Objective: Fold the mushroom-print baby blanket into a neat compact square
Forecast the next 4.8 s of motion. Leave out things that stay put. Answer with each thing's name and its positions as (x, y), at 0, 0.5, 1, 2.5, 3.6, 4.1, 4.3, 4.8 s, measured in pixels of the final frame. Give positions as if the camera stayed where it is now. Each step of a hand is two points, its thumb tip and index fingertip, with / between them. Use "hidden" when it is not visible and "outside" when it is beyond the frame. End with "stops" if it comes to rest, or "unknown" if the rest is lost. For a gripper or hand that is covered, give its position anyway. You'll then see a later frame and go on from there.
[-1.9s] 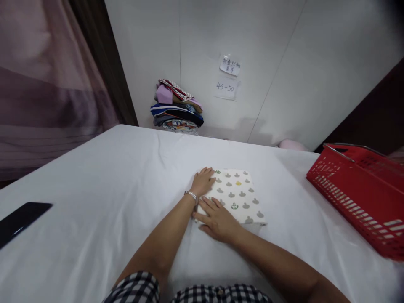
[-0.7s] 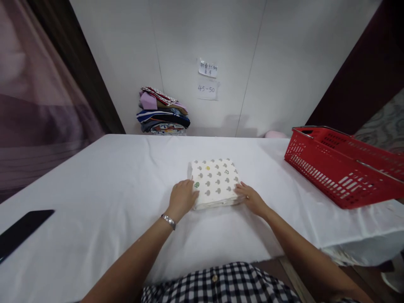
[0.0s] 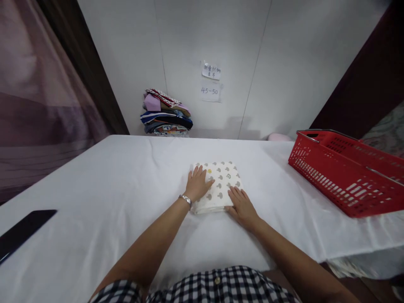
left hand: (213, 182)/(206, 173) (212, 184)/(205, 175) (216, 174)/(208, 166) (203, 172)/(197, 165) (209, 203)/(209, 200) (210, 208)/(211, 210) (214, 214)/(215, 216) (212, 201)/(205, 194)
right hand: (226, 207)/(227, 191) (218, 176)/(220, 167) (219, 173)/(223, 165) (233, 193)/(233, 184) (217, 214)/(213, 201) (222, 218)/(217, 200) (227, 212)/(221, 199) (225, 214)/(215, 202)

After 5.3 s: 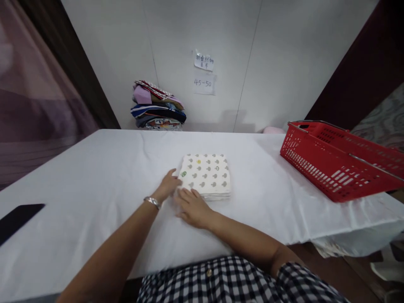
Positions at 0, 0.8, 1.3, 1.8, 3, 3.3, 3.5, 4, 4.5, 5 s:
cream mushroom-print baby blanket: (205, 174) (186, 175) stops
left hand: (180, 182)/(176, 169) (166, 160)/(170, 154) (167, 157)/(162, 154) (160, 193)/(172, 185) (174, 199)/(178, 190) (176, 195)/(181, 190) (176, 193)/(181, 189) (175, 194)/(181, 188) (169, 193)/(174, 190) (162, 195)/(168, 189)
right hand: (178, 213)/(173, 197) (212, 175)/(214, 167) (213, 181)/(216, 172) (211, 185)/(215, 175) (205, 195)/(200, 192) stops

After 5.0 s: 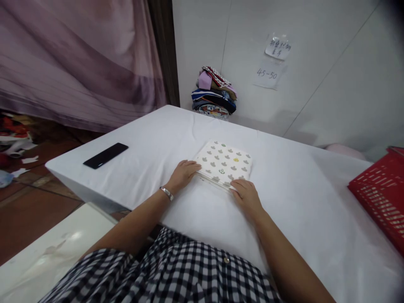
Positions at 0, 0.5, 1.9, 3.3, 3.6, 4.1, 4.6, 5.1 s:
cream mushroom-print baby blanket: (223, 163) (223, 163) (223, 165) (219, 165) (223, 168) (236, 168) stops
left hand: (196, 171)/(202, 169) (194, 172)/(199, 164) (207, 180)/(218, 177) (214, 188)/(222, 182) (215, 187)/(222, 183) (229, 188)/(237, 183) (212, 163)/(212, 164) (214, 166)/(213, 165)
right hand: (233, 189)/(229, 185) (233, 189)/(228, 184) (242, 184)/(247, 176) (248, 161)/(251, 158) (250, 166)/(251, 166) (259, 169)/(259, 164) (223, 176)/(226, 175) (218, 169)/(223, 170)

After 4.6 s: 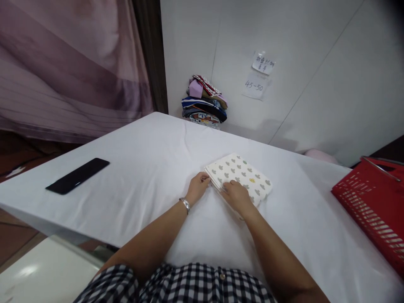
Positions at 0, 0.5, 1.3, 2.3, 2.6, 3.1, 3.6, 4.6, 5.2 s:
left hand: (210, 178)/(210, 178) (212, 180)/(211, 179) (212, 177)/(210, 178) (211, 174)/(210, 177) (211, 174)/(209, 177) (210, 172)/(210, 176) (212, 177)/(212, 177) (215, 181)/(211, 184) (218, 184)/(213, 186)
right hand: (223, 192)/(225, 190) (217, 185)/(221, 185) (218, 178)/(218, 178) (217, 178)/(216, 177) (216, 180)/(215, 177) (220, 183)/(216, 180) stops

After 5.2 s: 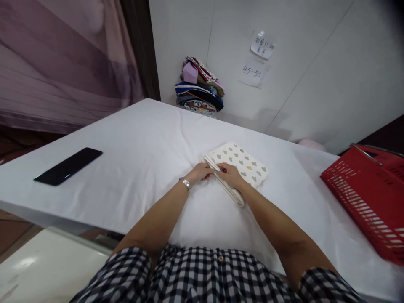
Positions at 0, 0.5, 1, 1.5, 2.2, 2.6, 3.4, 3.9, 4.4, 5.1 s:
left hand: (217, 171)/(212, 173) (215, 166)/(212, 170) (211, 164)/(210, 169) (209, 160)/(205, 151) (217, 161)/(219, 157) (212, 166)/(216, 162) (226, 167)/(222, 158) (227, 157)/(220, 148) (226, 157)/(221, 148) (211, 166)/(211, 160)
right hand: (219, 171)/(215, 167) (219, 173)/(215, 172) (226, 189)/(220, 180) (233, 197)/(225, 186) (239, 207)/(232, 195) (255, 201)/(245, 193) (243, 175)/(244, 166) (242, 169)/(244, 161) (243, 160)/(246, 153) (265, 191)/(262, 183)

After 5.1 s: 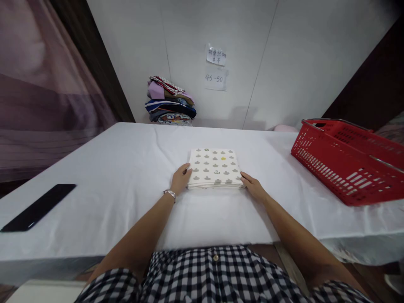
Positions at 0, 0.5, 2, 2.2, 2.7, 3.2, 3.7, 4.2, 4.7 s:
left hand: (190, 170)/(190, 164) (198, 183)/(199, 179) (204, 188)/(207, 178) (206, 182)/(208, 176) (207, 175)/(205, 167) (205, 164)/(198, 157) (200, 163)/(196, 158) (198, 173)/(196, 166) (195, 170)/(195, 165)
right hand: (241, 178)/(239, 172) (236, 184)/(231, 180) (235, 187)/(231, 180) (234, 182)/(229, 178) (223, 178)/(222, 173) (221, 165)/(223, 158) (227, 167)/(228, 161) (237, 172)/(236, 162) (237, 159)/(238, 153)

